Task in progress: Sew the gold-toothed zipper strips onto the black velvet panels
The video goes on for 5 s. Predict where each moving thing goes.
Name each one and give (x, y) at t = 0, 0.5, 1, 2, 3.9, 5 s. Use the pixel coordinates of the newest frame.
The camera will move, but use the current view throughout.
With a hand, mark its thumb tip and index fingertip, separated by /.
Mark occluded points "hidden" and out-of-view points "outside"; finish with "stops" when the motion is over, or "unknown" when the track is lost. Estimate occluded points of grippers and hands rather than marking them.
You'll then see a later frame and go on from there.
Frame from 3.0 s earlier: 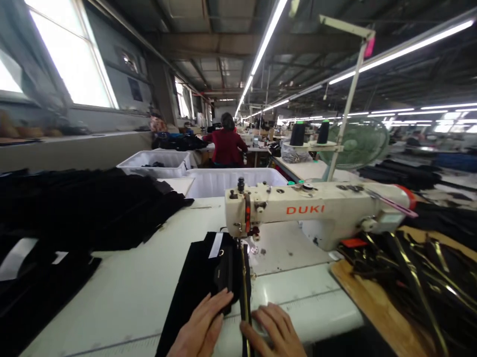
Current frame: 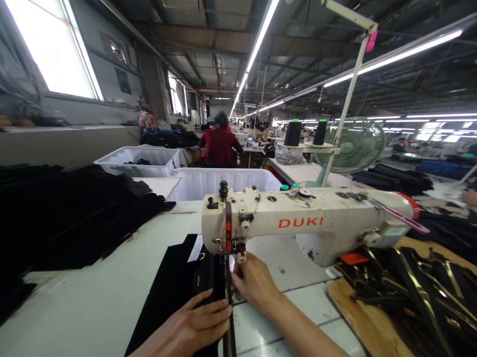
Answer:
black velvet panel with leather trim and white ribbon: (186, 292) (187, 292) (181, 281) (187, 256) hidden (264, 290)
gold-toothed zipper strip: (228, 302) (229, 305) (229, 291) (226, 274) hidden (221, 297)
plain black velvet panel: hidden hidden hidden hidden (76, 228) (143, 270)
left hand: (230, 334)/(241, 325) outside/(238, 333) (209, 315)/(234, 309) (211, 320)/(227, 275) (80, 240)/(83, 227) (135, 290)/(137, 298)
right hand: (238, 271)/(236, 272) (230, 248)/(233, 242) (240, 285)/(225, 273) (240, 286)/(222, 278) unknown

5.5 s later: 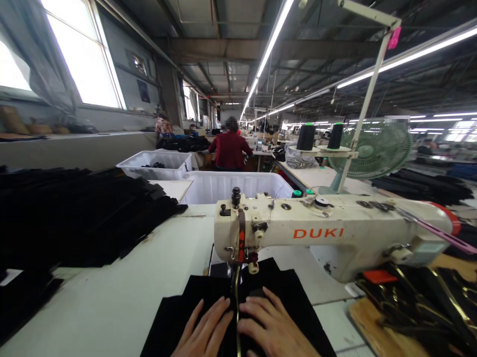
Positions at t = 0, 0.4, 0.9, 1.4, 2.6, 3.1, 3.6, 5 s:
black velvet panel with leather trim and white ribbon: (283, 309) (280, 302) (277, 298) (277, 296) (276, 288) (280, 327) (288, 342) (285, 333)
gold-toothed zipper strip: (238, 312) (240, 314) (236, 312) (236, 308) (237, 301) (240, 336) (240, 339) (239, 333)
plain black velvet panel: (175, 293) (193, 309) (189, 311) (192, 304) (192, 297) (189, 339) outside (181, 356)
right hand: (242, 353)/(236, 327) (249, 323)/(238, 303) (244, 310)/(236, 291) (241, 310)/(236, 295) (244, 295)/(236, 280) (244, 298)/(235, 284) outside outside

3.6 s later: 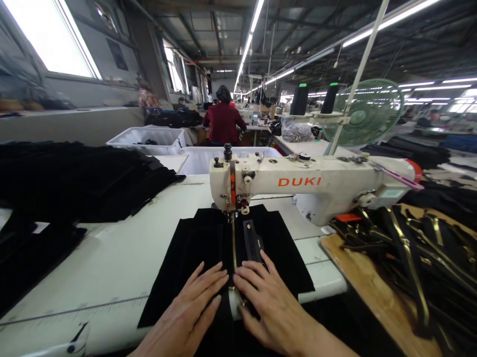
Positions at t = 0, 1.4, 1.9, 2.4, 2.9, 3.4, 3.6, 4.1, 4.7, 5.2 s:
black velvet panel with leather trim and white ribbon: (270, 256) (268, 251) (265, 238) (263, 229) (264, 225) (264, 225) (265, 225) (262, 222) stops
gold-toothed zipper strip: (235, 256) (234, 253) (233, 239) (232, 228) (231, 224) (231, 223) stops
plain black velvet panel: (192, 266) (192, 265) (195, 244) (197, 228) (196, 225) (196, 224) (196, 223) (196, 219) stops
left hand: (219, 300)/(232, 274) (208, 297)/(231, 287) unknown
right hand: (243, 307)/(228, 280) (237, 283)/(232, 286) unknown

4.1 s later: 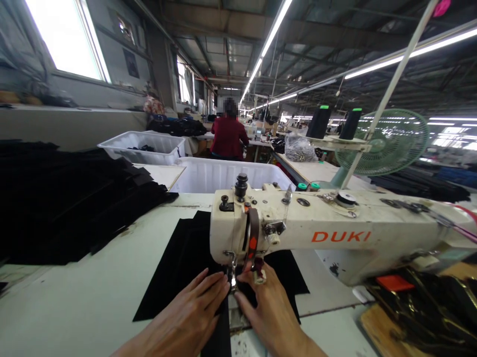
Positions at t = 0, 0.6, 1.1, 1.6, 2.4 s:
left hand: (211, 313)/(235, 292) (212, 308)/(237, 287) (211, 304)/(234, 287) (206, 294)/(229, 275) (205, 305)/(239, 284)
right hand: (243, 292)/(237, 282) (241, 283)/(237, 270) (243, 271)/(243, 267) (238, 283)/(232, 286) (236, 283)/(233, 285)

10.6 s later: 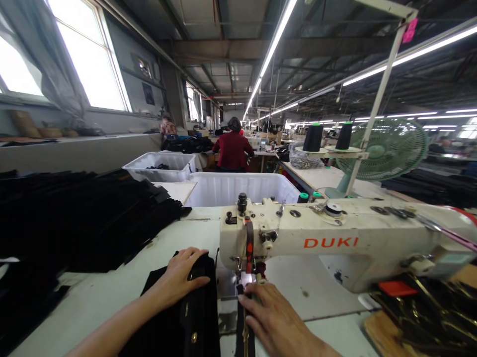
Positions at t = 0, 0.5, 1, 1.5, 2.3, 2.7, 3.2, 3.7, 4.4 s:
black velvet panel with leather trim and white ribbon: (183, 309) (207, 305) (203, 301) (202, 300) (200, 299) (199, 297) (194, 313) outside hidden
gold-toothed zipper strip: (245, 322) (249, 322) (246, 323) (247, 321) (248, 315) (247, 315) (247, 324) outside outside
left hand: (206, 275)/(209, 259) (227, 308)/(232, 278) (229, 334)/(241, 300) unknown
right hand: (248, 320)/(237, 301) (247, 328)/(239, 311) (244, 330)/(237, 304) (243, 326)/(239, 305) (242, 315)/(239, 296) (247, 312)/(240, 292) (255, 310)/(241, 293) outside outside

